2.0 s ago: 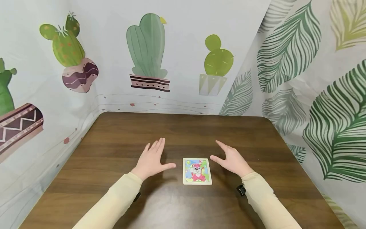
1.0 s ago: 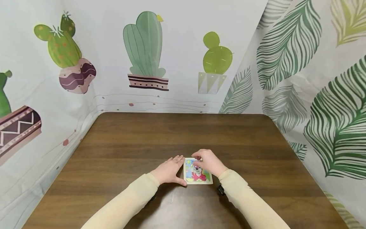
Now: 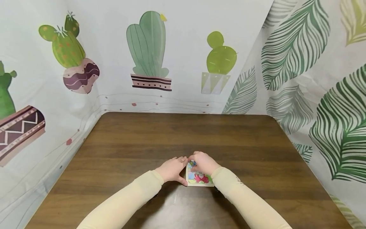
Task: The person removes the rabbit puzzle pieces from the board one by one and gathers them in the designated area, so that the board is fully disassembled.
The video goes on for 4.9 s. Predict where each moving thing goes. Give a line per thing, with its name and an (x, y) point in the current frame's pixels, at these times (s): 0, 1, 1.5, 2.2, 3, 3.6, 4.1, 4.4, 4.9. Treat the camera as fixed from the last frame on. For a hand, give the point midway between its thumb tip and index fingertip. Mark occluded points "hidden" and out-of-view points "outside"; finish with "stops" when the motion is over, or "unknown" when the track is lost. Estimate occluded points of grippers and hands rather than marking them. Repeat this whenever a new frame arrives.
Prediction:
blue and yellow-green corner puzzle piece: (192, 163) (193, 164) (192, 164) (204, 158) (218, 160) stops
right hand: (190, 167) (189, 167) (190, 162) (204, 154) (219, 156) (218, 157) (214, 155) (204, 158) (196, 165)

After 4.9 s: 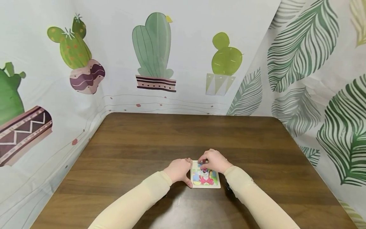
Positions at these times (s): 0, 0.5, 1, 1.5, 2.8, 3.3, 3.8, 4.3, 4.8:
blue and pink edge puzzle piece: (202, 165) (203, 164) (203, 164) (203, 164) (204, 165) (204, 166) (208, 158) (223, 157) (235, 160)
right hand: (200, 167) (200, 168) (200, 168) (202, 166) (202, 169) (202, 168) (207, 161) (223, 155) (235, 158)

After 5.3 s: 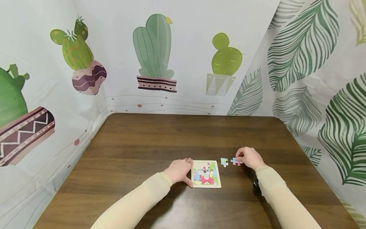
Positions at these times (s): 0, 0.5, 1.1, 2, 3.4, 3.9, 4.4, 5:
green corner puzzle piece: (212, 165) (212, 165) (212, 165) (212, 166) (211, 165) (221, 161) (235, 160) (249, 163)
right hand: (237, 160) (233, 157) (210, 166) (210, 170) (209, 163) (219, 157) (235, 156) (248, 159)

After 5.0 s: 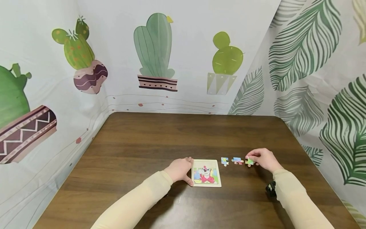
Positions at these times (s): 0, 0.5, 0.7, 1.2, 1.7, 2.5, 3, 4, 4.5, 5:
right hand: (249, 159) (252, 160) (251, 160) (247, 157) (229, 156) (203, 167) (198, 170) (197, 172) (196, 175) (197, 176)

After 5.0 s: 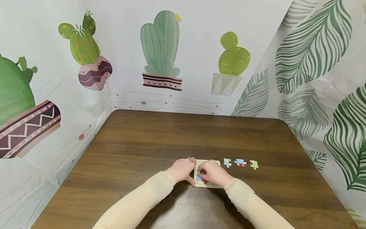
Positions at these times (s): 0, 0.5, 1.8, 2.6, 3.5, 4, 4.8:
pale green and white edge puzzle piece: (201, 171) (202, 171) (231, 174) (229, 174) hidden hidden (233, 174)
right hand: (199, 176) (200, 176) (230, 174) (227, 172) (204, 168) (204, 171) (205, 174)

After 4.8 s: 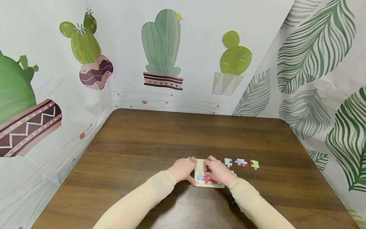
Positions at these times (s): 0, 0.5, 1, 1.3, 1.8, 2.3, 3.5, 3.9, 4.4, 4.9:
rabbit face puzzle piece: (209, 170) (209, 170) (208, 170) (209, 169) (210, 169) (211, 171) (208, 169) (211, 168) (214, 166) (227, 170)
right hand: (205, 174) (206, 173) (206, 173) (207, 171) (206, 172) (207, 175) (206, 174) (207, 174) (213, 167) (226, 167)

